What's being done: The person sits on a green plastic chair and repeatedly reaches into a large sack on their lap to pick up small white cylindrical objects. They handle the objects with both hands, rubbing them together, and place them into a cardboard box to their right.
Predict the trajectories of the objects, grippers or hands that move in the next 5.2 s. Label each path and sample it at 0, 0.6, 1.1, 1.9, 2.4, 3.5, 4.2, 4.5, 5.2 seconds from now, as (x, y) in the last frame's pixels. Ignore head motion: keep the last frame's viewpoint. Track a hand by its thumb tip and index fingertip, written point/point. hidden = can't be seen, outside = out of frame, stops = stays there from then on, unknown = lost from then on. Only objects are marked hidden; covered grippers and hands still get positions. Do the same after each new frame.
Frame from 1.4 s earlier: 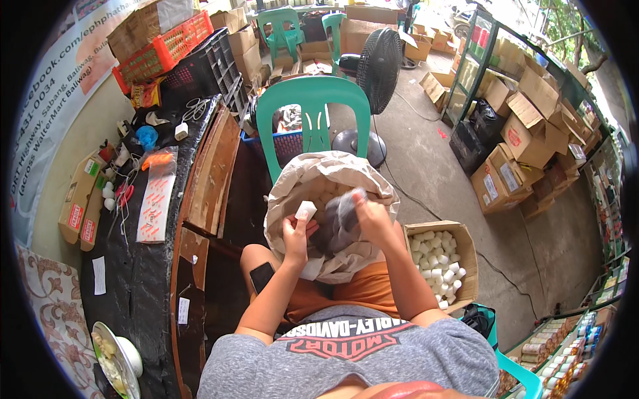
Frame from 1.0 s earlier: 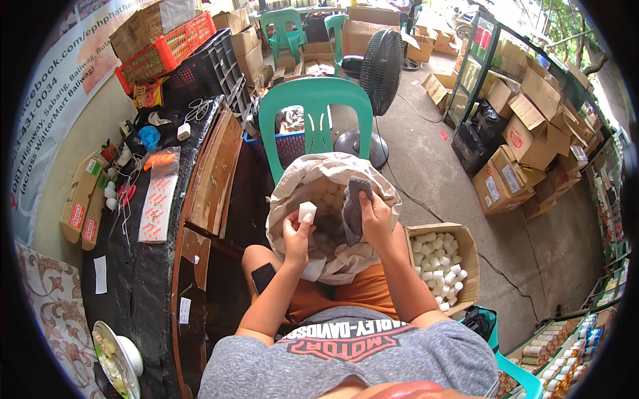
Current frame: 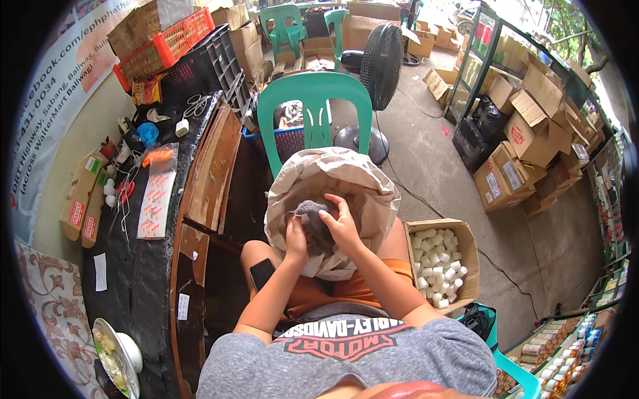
small white cylindrical candle: hidden hidden hidden (328, 225) (307, 213) hidden hidden hidden hidden
gray cloth: (315, 221) (322, 224) (328, 217) (331, 211) (336, 221) (340, 228) (330, 235) (335, 236) (333, 231)
left hand: (296, 213)/(306, 210) (306, 217)/(325, 214) (330, 221)/(328, 227) (320, 219)/(307, 199) (302, 209)/(308, 203) (333, 223)/(350, 228) (328, 239)/(325, 224) (329, 234)/(327, 214) (325, 234)/(320, 212)
right hand: (323, 214)/(323, 198) (327, 211)/(345, 198) (338, 210)/(334, 215) (339, 216)/(330, 214) (353, 205)/(342, 203) (345, 197)/(349, 213) (326, 224)/(321, 210) (335, 213)/(324, 209) (334, 219)/(325, 209)

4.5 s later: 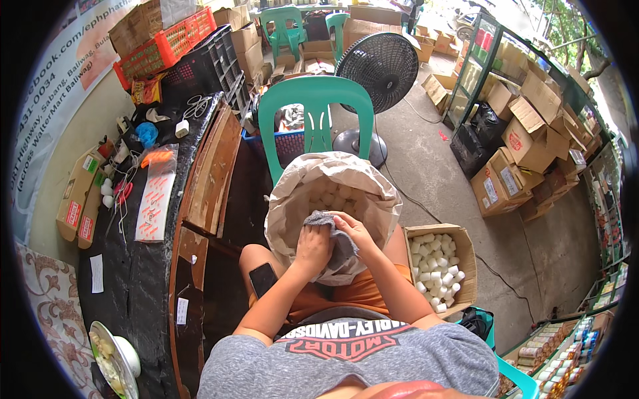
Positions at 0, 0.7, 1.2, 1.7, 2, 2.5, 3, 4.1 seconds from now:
small white cylindrical candle: hidden hidden (343, 242) (427, 221) hidden hidden hidden hidden
gray cloth: (336, 241) (334, 236) (344, 257) (330, 223) (346, 238) (350, 238) (354, 238) (334, 236)
left hand: (330, 239)/(329, 219) (326, 239)/(321, 217) (341, 256)/(346, 234) (395, 230)/(400, 203) (312, 220)/(314, 214) (323, 211)/(322, 209) (329, 209)/(324, 200) (331, 243)/(321, 234)
right hand: (337, 219)/(326, 214) (336, 225)/(327, 214) (345, 225)/(336, 226) (375, 217)/(369, 210) (354, 216)/(345, 214) (363, 215)/(351, 217) (366, 221)/(361, 220) (329, 223)/(327, 224)

